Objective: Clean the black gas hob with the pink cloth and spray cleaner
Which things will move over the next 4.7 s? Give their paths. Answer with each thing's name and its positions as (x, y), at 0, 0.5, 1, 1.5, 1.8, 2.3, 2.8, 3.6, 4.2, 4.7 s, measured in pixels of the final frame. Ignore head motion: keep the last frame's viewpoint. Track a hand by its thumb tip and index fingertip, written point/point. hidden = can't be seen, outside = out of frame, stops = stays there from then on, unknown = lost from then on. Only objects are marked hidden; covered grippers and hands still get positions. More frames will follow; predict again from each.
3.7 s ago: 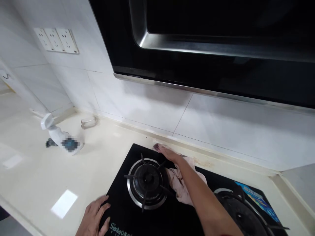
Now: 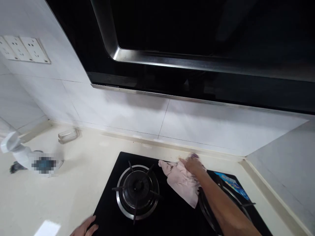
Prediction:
pink cloth: (182, 179) (181, 178) (179, 177) (178, 189) (176, 218) outside outside outside outside outside

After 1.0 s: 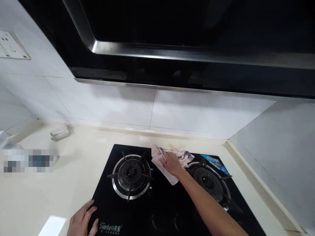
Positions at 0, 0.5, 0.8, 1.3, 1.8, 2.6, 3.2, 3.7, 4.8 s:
pink cloth: (169, 163) (168, 172) (165, 196) (129, 226) outside outside outside outside outside
left hand: (95, 219)/(96, 210) (95, 219)/(96, 210) (94, 220)/(96, 211) (94, 227)/(96, 211) outside/(101, 224) outside/(131, 209) outside/(114, 217) outside/(109, 221) outside/(108, 223)
right hand: (160, 160)/(162, 154) (163, 167)/(168, 167) (156, 195)/(159, 195) outside/(108, 230) outside/(117, 223) (138, 202)/(139, 192) (141, 209)/(138, 199) (139, 215)/(138, 203) (127, 221)/(126, 207)

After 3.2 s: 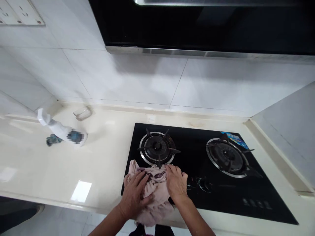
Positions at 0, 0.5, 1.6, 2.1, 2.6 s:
left hand: (151, 196)/(149, 177) (146, 197)/(145, 180) stops
right hand: (169, 172)/(165, 166) (167, 177)/(164, 169) (159, 181)/(155, 171) (170, 177)/(165, 166) (166, 171)/(171, 161)

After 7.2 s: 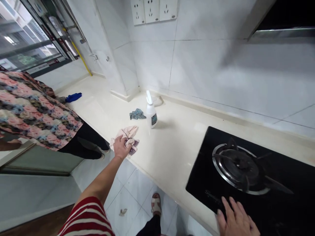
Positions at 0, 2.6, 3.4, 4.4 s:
pink cloth: (126, 140) (176, 138) (181, 176) (255, 195)
left hand: (130, 145)/(127, 140) (183, 148)/(182, 137) (173, 181)/(184, 166) (270, 230)/(269, 214)
right hand: (221, 210)/(228, 198) (220, 212)/(223, 198) (189, 165)/(189, 168) (270, 192)/(262, 186)

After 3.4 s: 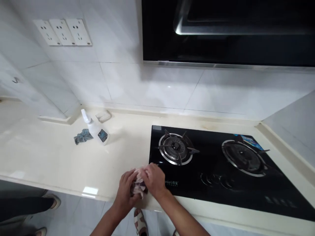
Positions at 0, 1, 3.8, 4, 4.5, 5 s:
pink cloth: (139, 184) (188, 167) outside (295, 164) (307, 179) (291, 182)
left hand: (134, 193)/(139, 173) (200, 187)/(196, 176) unknown
right hand: (143, 169)/(145, 171) (193, 161)/(189, 158) (295, 175)/(296, 174) (280, 154)/(280, 150) (291, 182)/(282, 178) (276, 165)/(269, 159)

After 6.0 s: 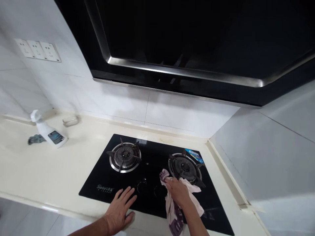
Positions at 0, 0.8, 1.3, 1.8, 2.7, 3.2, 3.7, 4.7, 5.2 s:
pink cloth: (180, 200) (178, 204) (174, 218) (188, 198) (171, 187) (184, 202) (199, 213) (124, 196) (135, 177)
left hand: (129, 212)/(137, 197) (130, 214)/(137, 198) (130, 214)/(137, 198) (132, 214)/(137, 198) (133, 213)/(137, 197) (132, 211)/(137, 197) (131, 211)/(137, 196) (133, 212)/(135, 192) (140, 172)/(138, 166)
right hand: (168, 183)/(165, 182) (170, 189)/(168, 188) (167, 207)/(166, 210) (207, 172)/(210, 177) (159, 168)/(158, 170) (175, 195)/(171, 192) (194, 206)/(200, 203) (185, 216)/(183, 211) (196, 219)/(201, 213)

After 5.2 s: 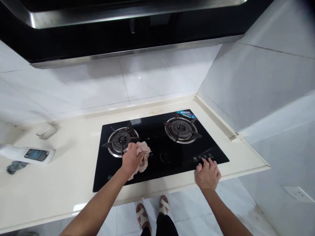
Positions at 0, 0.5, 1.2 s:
pink cloth: (139, 157) (141, 147) (114, 185)
left hand: (141, 151)/(138, 147) (152, 146)/(152, 143) (120, 189)/(119, 179)

